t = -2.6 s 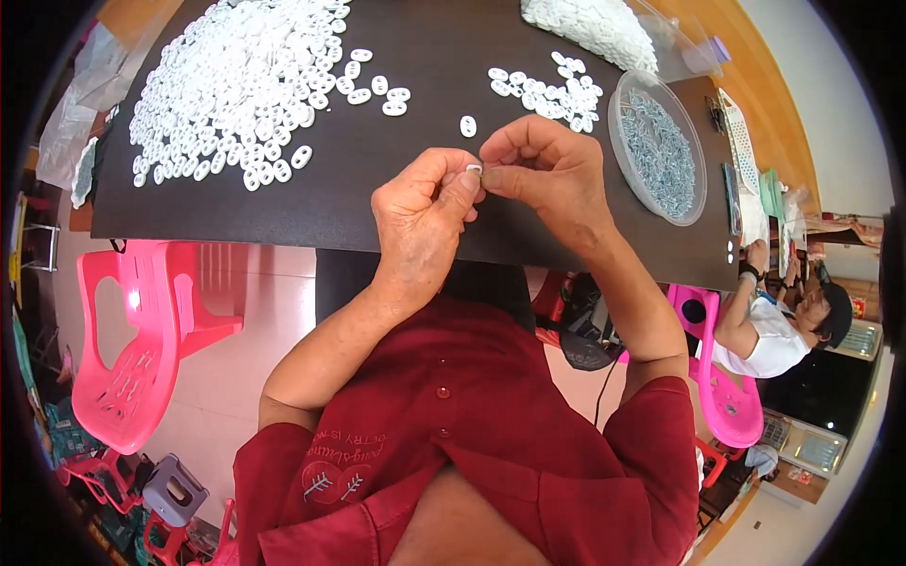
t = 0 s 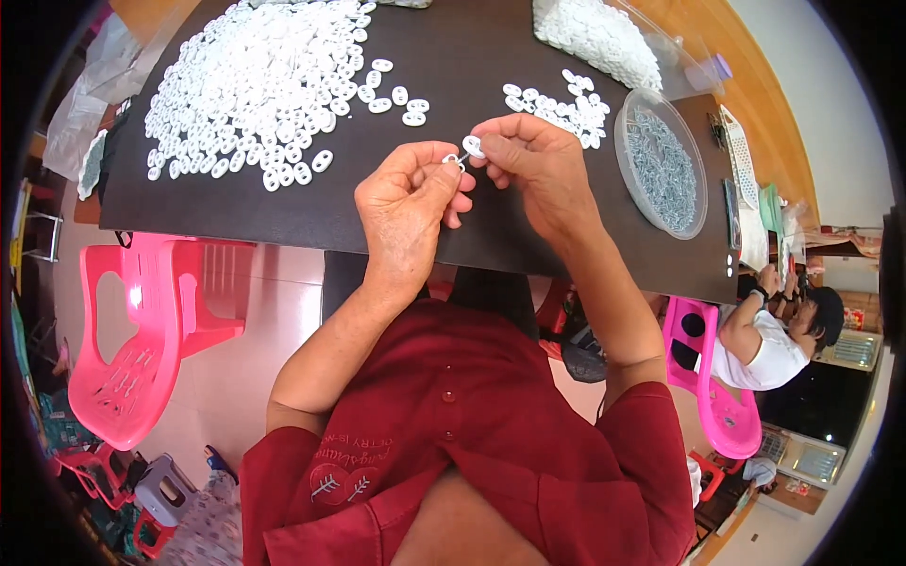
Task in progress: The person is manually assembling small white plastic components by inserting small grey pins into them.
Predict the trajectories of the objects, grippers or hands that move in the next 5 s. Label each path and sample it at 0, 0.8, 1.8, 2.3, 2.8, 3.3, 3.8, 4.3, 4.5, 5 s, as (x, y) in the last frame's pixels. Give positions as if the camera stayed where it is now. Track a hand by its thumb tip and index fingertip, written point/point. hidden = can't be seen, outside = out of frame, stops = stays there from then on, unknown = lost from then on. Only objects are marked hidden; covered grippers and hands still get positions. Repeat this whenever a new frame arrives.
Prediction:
white plastic inner piece: (452, 161) (450, 163) (460, 156) (461, 161) (468, 173) (472, 175) (471, 177) (466, 180) (462, 184) (460, 186)
white oval two-hole shell: (473, 146) (463, 148) (463, 148) (464, 153) (473, 165) (476, 166) (472, 166) (470, 171) (465, 171) (461, 173)
left hand: (453, 161)/(458, 153) (450, 161)/(455, 154) (448, 151)/(455, 136) (450, 157)/(454, 145) (463, 169)/(459, 139) (465, 168)/(465, 139) (459, 173)/(465, 152) (455, 172)/(459, 160) (449, 172)/(455, 159) (445, 178)/(450, 159)
right hand: (486, 140)/(477, 134) (473, 148)/(470, 136) (467, 173)/(469, 139) (466, 170)/(470, 138) (469, 190)/(473, 148) (475, 190)/(482, 150) (471, 190)/(478, 163) (467, 191)/(477, 166) (459, 195)/(469, 168) (457, 198)/(467, 168)

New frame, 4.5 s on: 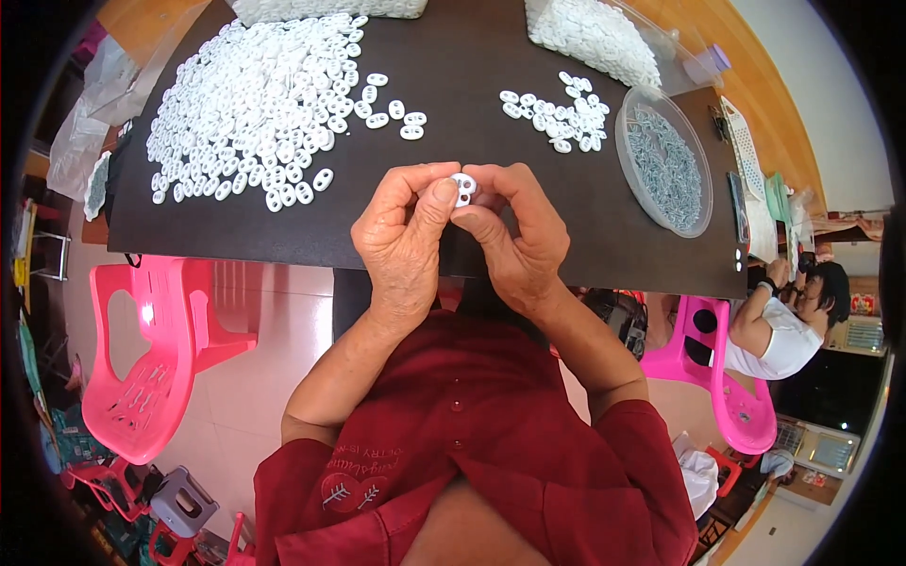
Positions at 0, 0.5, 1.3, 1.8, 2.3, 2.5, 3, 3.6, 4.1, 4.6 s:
white plastic inner piece: (462, 197) (459, 199) (459, 196) (454, 199) (457, 220) (456, 220) (452, 219) (436, 218) hidden hidden
white oval two-hole shell: (463, 184) (459, 187) (461, 188) (454, 189) (457, 213) (455, 213) (452, 215) (438, 216) hidden hidden
left hand: (447, 186)/(453, 172) (444, 193)/(448, 173) (443, 188)/(447, 171) (445, 196)/(444, 175) (443, 220)/(444, 194) (445, 219)/(440, 193) (443, 215)/(438, 198) (431, 216)/(429, 204) (386, 94)/(381, 91) outside
right hand: (459, 208)/(468, 180) (458, 211)/(466, 181) (462, 208)/(468, 181) (461, 209)/(463, 179) (459, 220)/(460, 196) (447, 228)/(462, 200) (451, 221)/(458, 202) (465, 228)/(465, 208) (509, 215)/(504, 205) (491, 230)/(495, 218)

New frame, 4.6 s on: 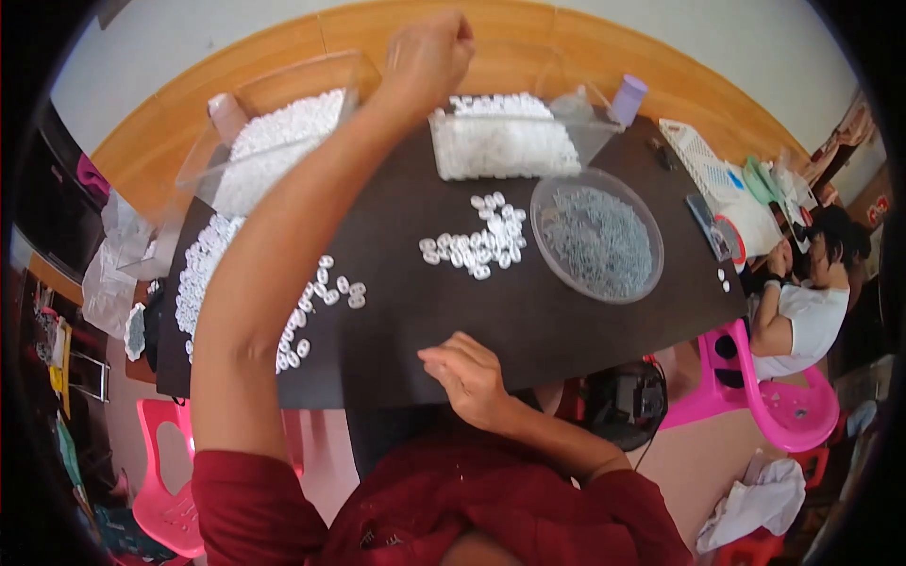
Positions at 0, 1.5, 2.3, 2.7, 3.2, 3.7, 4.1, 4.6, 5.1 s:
white plastic inner piece: (430, 258) (430, 258) (430, 258) (430, 258) (446, 249) (438, 257) (444, 314) (443, 334) (432, 341)
white oval two-hole shell: (357, 289) (416, 253) (378, 260) hidden hidden hidden hidden hidden hidden
white oval two-hole shell: (357, 301) (407, 262) hidden hidden hidden hidden hidden hidden hidden
left hand: (465, 41)/(460, 36) (413, 269)/(416, 243) (374, 264)/(376, 252) (382, 298)/(383, 288) (438, 255)/(444, 242) (433, 261)/(431, 261) (434, 307)/(440, 315) (439, 332)/(442, 330) (431, 340)/(433, 338)
right hand: (430, 361)/(428, 352) (433, 357)/(429, 349) (432, 360)/(428, 350) (431, 361)/(429, 351) (430, 362)/(428, 351) (431, 358)/(427, 349) (464, 312)/(458, 303) (477, 314)/(479, 305) (557, 228)/(555, 223)

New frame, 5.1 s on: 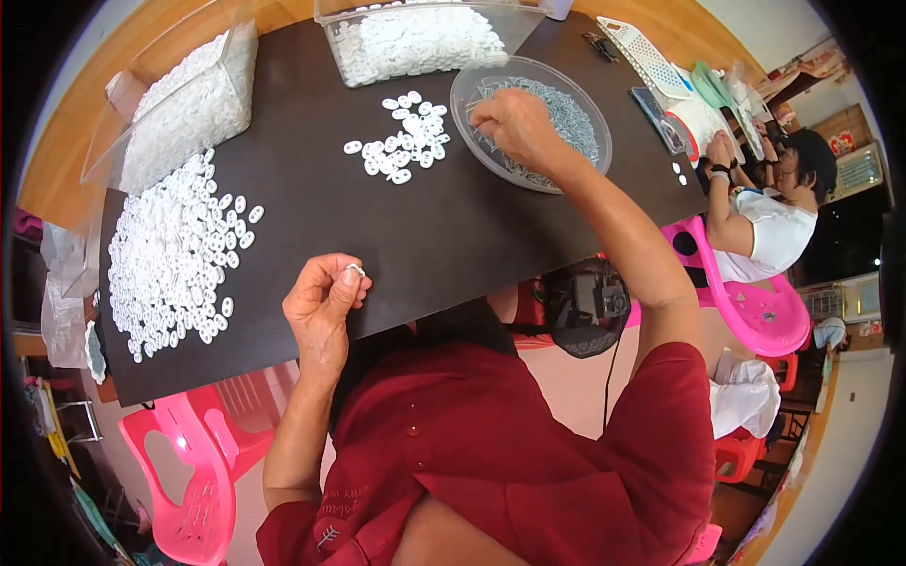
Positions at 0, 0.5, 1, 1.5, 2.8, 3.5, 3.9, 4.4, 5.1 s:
white plastic inner piece: (355, 270) (358, 273) (354, 276) (352, 275) (351, 280) (351, 278) (361, 255) (338, 269) (331, 268)
left hand: (353, 269)/(356, 266) (355, 270)/(357, 267) (351, 273)/(354, 270) (351, 273)/(353, 270) (347, 277)/(349, 272) (348, 276)/(350, 271) (350, 250)/(357, 248) (340, 269)/(344, 262) (335, 269)/(338, 263)
right hand: (484, 124)/(481, 119) (488, 125)/(485, 127) (492, 138)/(493, 134) (510, 125)/(516, 127) (507, 149)/(503, 142) (520, 139)/(524, 138) (467, 185)/(460, 177) (359, 265)/(355, 247) (347, 263)/(345, 247)

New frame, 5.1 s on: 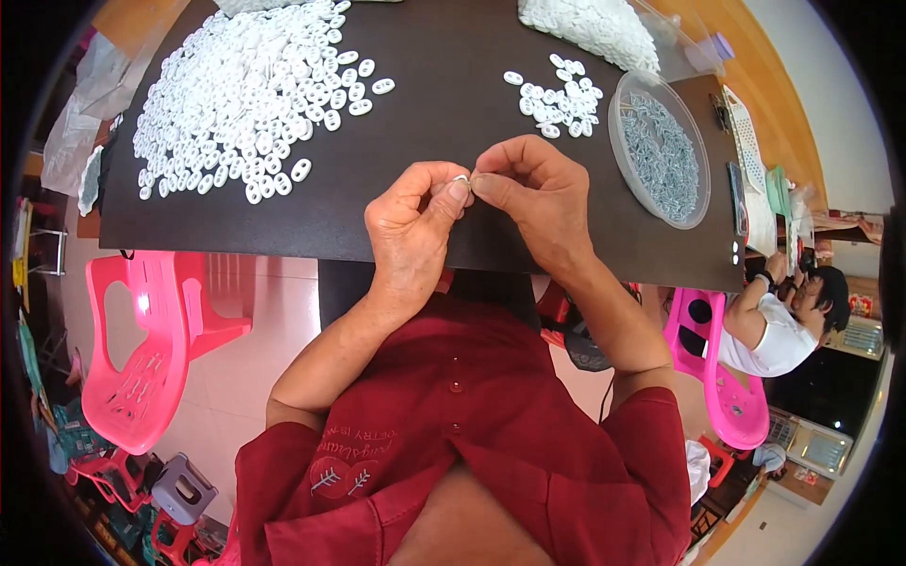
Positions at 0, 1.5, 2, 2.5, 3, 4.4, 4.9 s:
white plastic inner piece: (462, 180) (447, 169) (442, 170) (441, 156) (439, 161) stops
white oval two-hole shell: (514, 78) (516, 79) (492, 104) (467, 160) (473, 151) (442, 155) (437, 151)
small grey pin: (470, 180) (460, 164) (455, 167) (451, 150) (451, 153) hidden hidden
left hand: (465, 183)/(467, 178) (444, 169)/(449, 163) (439, 170)/(445, 164) (437, 153)/(444, 149) (439, 162)/(443, 145) (437, 167)/(434, 142) (424, 159)/(426, 137)
right hand: (478, 183)/(482, 166) (526, 75)/(528, 68) (496, 108)/(499, 98) (466, 148)/(460, 152) (483, 146)/(471, 139) (457, 153)/(448, 144) (444, 183)/(441, 141)

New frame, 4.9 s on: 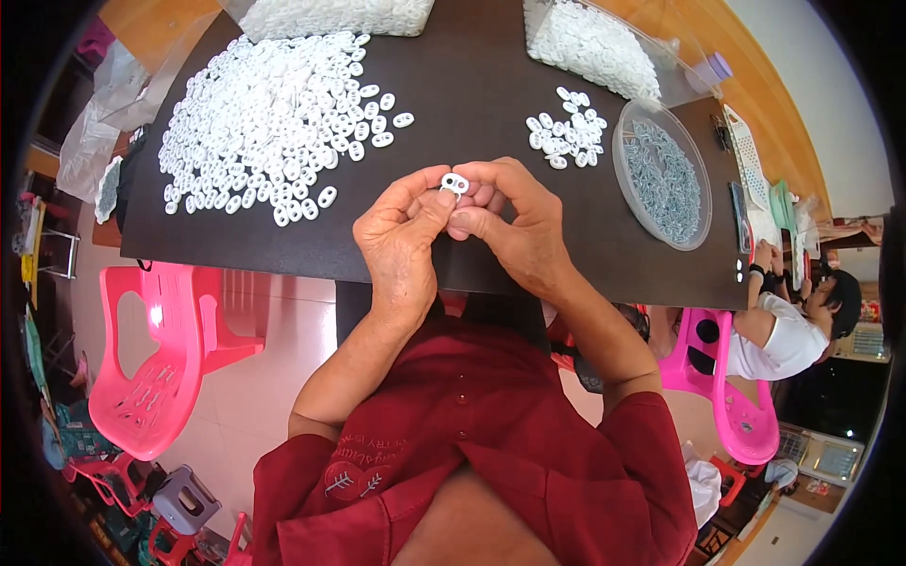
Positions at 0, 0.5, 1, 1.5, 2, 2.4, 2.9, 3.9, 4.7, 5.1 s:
white plastic inner piece: (452, 192) (457, 198) (455, 201) (458, 202) (457, 205) (461, 210) (463, 208) (465, 208) hidden hidden
white oval two-hole shell: (454, 183) (459, 188) (457, 191) (457, 192) (457, 198) (462, 204) (464, 199) (465, 205) hidden hidden
left hand: (443, 190)/(445, 169) (448, 197)/(449, 176) (444, 197)/(448, 175) (442, 192)/(445, 176) (438, 200)/(448, 185) (440, 203)/(451, 195) (435, 200)/(450, 192) (443, 209)/(447, 190) (470, 214)/(470, 194) (475, 215)/(478, 196)
right hand: (462, 213)/(459, 174) (467, 209)/(466, 174) (464, 209)/(461, 177) (463, 213)/(463, 182) (459, 210)/(466, 190) (456, 215)/(469, 195) (454, 208)/(469, 188) (472, 207)/(477, 193) (598, 34)/(592, 27) (558, 170)/(560, 163)

